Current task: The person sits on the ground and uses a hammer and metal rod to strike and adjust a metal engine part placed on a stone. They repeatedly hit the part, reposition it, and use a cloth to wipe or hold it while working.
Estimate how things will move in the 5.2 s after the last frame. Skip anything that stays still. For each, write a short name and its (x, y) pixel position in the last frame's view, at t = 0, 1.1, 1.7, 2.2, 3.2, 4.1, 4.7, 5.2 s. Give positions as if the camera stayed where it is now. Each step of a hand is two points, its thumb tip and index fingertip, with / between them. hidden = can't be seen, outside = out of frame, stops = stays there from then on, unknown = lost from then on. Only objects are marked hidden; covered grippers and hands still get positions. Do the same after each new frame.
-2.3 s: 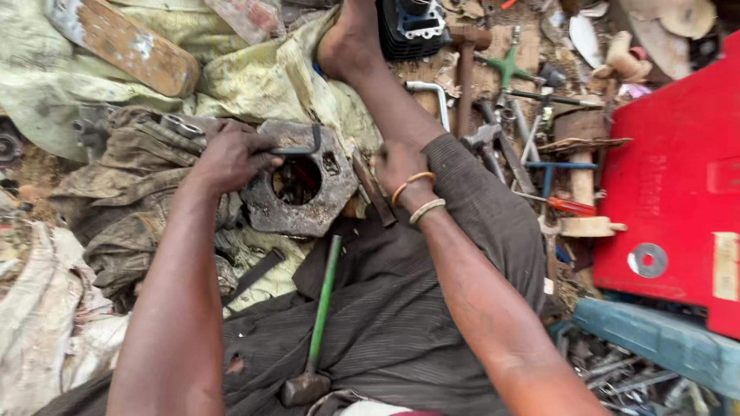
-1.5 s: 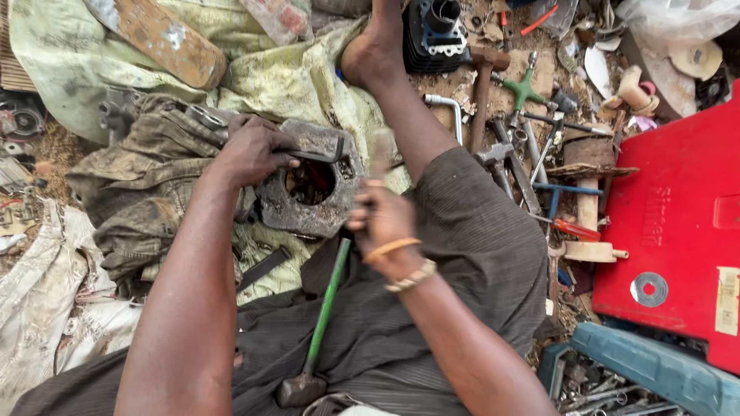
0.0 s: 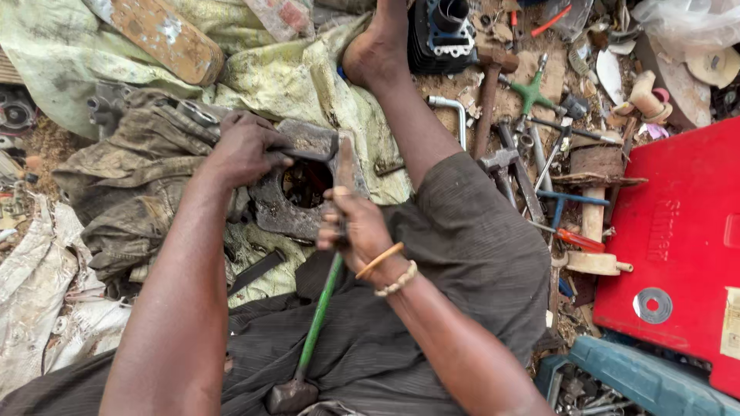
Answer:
green-handled hammer: (316, 328) (316, 328) (334, 275) (352, 284) (383, 258) (487, 130) (382, 25) (356, 30)
flat rusty metal bar: (343, 185) (343, 167) (393, 198) stops
L-shaped metal wrench: (304, 153) (294, 136) (294, 141) (293, 146) (293, 146) (317, 165) stops
left hand: (288, 167)/(286, 148) (285, 154)/(282, 137) (296, 162)/(286, 127) (282, 308)/(280, 279) (330, 282)/(309, 253) (345, 186)/(327, 126) (365, 169)/(353, 140) (364, 168)/(353, 138)
right hand: (342, 192)/(333, 202) (346, 186)/(337, 196) outside outside outside (555, 86)/(588, 57) outside outside

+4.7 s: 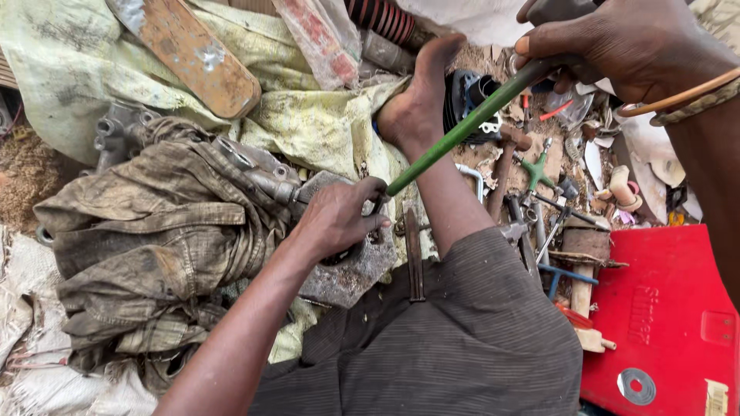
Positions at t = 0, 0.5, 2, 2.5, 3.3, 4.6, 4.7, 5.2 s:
green-handled hammer: (486, 110) (456, 108) (426, 136) (355, 308) (329, 333) (236, 301) (238, 307) (256, 305)
L-shaped metal wrench: (341, 210) (344, 209) (340, 202) (333, 203) (323, 204) (334, 211) (331, 225) (321, 234)
left hand: (388, 221)/(378, 190) (392, 221)/(382, 190) (341, 153)/(319, 184) (332, 139)/(318, 151) (342, 303)/(312, 299) (242, 300)/(229, 306) (250, 302)/(239, 304) (284, 284)/(263, 305)
right hand: (529, 46)/(538, 45) (496, 38)/(502, 46) (476, 67)/(489, 44) (414, 38)/(449, 1) (401, 56)/(452, 21) (342, 241)/(343, 227) (341, 254)/(346, 243) (318, 271)/(337, 231)

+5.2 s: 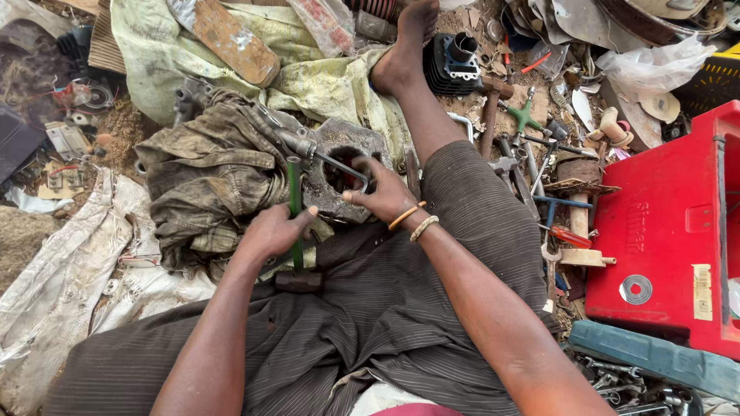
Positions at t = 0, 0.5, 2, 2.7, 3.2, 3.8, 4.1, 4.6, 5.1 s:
green-handled hammer: (296, 231) (291, 234) (313, 209) (324, 193) (388, 190) (386, 200) (419, 197) (316, 276) (333, 285)
L-shaped metal wrench: (342, 166) (340, 170) (327, 176) (327, 176) (327, 176) (327, 176) (327, 176) (327, 176) (340, 186)
left hand: (317, 213)/(302, 237) (304, 212)/(283, 231) (320, 189)/(319, 220) (242, 148)/(242, 184) (219, 142)/(216, 181) (219, 146)/(213, 181) (219, 143)/(216, 174) (270, 195)/(251, 200) (273, 196)/(250, 161)
right hand: (343, 200)/(356, 172) (371, 196)/(360, 191) (328, 249)/(334, 210) (338, 176)/(296, 121) (360, 173)/(351, 93) (370, 98)/(406, 32) (427, 6)/outside (389, 2)/outside (358, 194)/(354, 197)

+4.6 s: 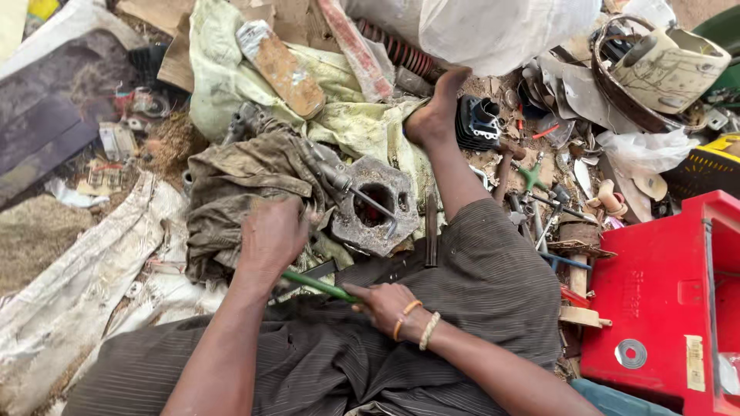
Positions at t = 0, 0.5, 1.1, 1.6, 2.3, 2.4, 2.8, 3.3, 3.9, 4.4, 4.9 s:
flat rusty metal bar: (431, 229) (431, 229) (431, 229) (431, 229) (431, 229) (431, 229) (431, 229) (437, 228) (443, 255) (439, 270) (420, 268)
L-shaped metal wrench: (375, 206) (376, 213) (392, 217) (393, 216) (387, 210) (385, 215) (390, 207) (392, 212) (390, 218) (388, 219) (386, 213)
left hand: (316, 211)/(295, 213) (311, 212)/(296, 177) (309, 211)/(295, 177) (371, 219)/(387, 203) (371, 205)/(375, 217) (367, 207)/(372, 215) (369, 202)/(371, 216) (368, 198)/(375, 205) stops
right hand: (447, 65)/(458, 53) (387, 223)/(381, 225) (408, 228)/(398, 234) (397, 227)/(391, 223) (400, 220)/(392, 229) (400, 221)/(392, 227) (397, 217)/(390, 224) (423, 227)/(425, 227) (450, 252)/(442, 253) (436, 257)/(427, 256) (422, 254)/(414, 258)

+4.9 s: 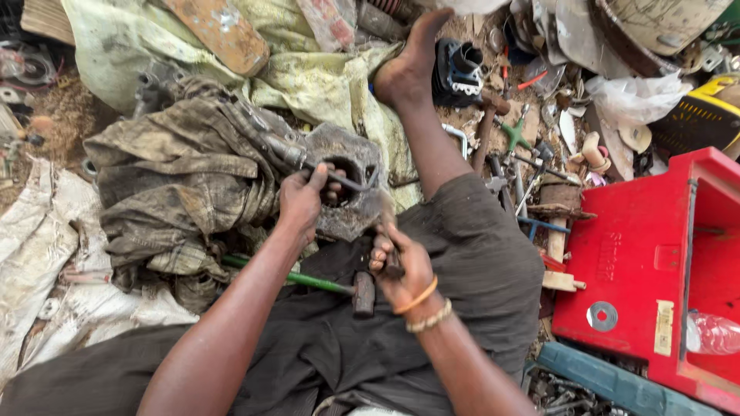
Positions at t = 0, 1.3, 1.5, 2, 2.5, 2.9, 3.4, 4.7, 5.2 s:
green-handled hammer: (312, 281) (312, 281) (312, 281) (312, 281) (312, 281) (312, 281) (312, 281) (402, 229) (527, 80)
flat rusty metal bar: (390, 237) (405, 227) (374, 229) (402, 233) (386, 220) (403, 234) (407, 198) (404, 186) (404, 186)
L-shaped metal wrench: (347, 181) (346, 176) (345, 173) (351, 172) (348, 170) (348, 174) (348, 163) (366, 131) (319, 128)
left hand: (325, 166)/(335, 169) (325, 162)/(335, 168) (325, 159)/(337, 164) (325, 154)/(333, 162) (328, 155)/(338, 161) (329, 155)/(336, 161) (326, 149)/(336, 157) (410, 225)/(414, 204) (393, 125)/(379, 100)
right hand: (390, 225)/(382, 230) (404, 219)/(395, 224) (382, 222)/(374, 229) (388, 217)/(382, 224) (390, 215)/(379, 223) (407, 207)/(394, 216) (400, 203)/(399, 208) (457, 198)/(459, 195) (566, 64)/(580, 66)

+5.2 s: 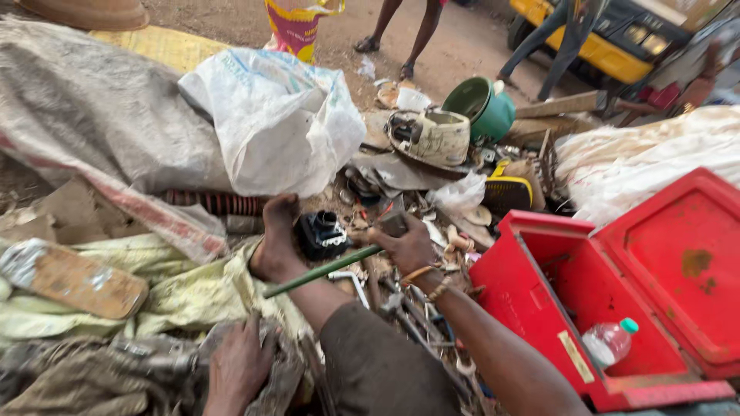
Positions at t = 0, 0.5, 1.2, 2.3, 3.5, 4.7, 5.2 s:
green-handled hammer: (345, 261) (299, 250) (296, 277) outside outside outside outside
L-shaped metal wrench: (202, 372) (216, 367) (234, 361) (224, 363) (230, 359) (230, 361) (236, 371)
left hand: (275, 328)/(256, 313) (283, 348)/(258, 305) (289, 353)/(275, 346) (175, 336)/(165, 326) outside outside outside
right hand: (371, 232)/(383, 226) (315, 205)/(329, 193) (306, 228)/(315, 211) (256, 244)/(268, 210) (266, 351)/(269, 364) (255, 369)/(260, 357) (265, 372)/(259, 366)

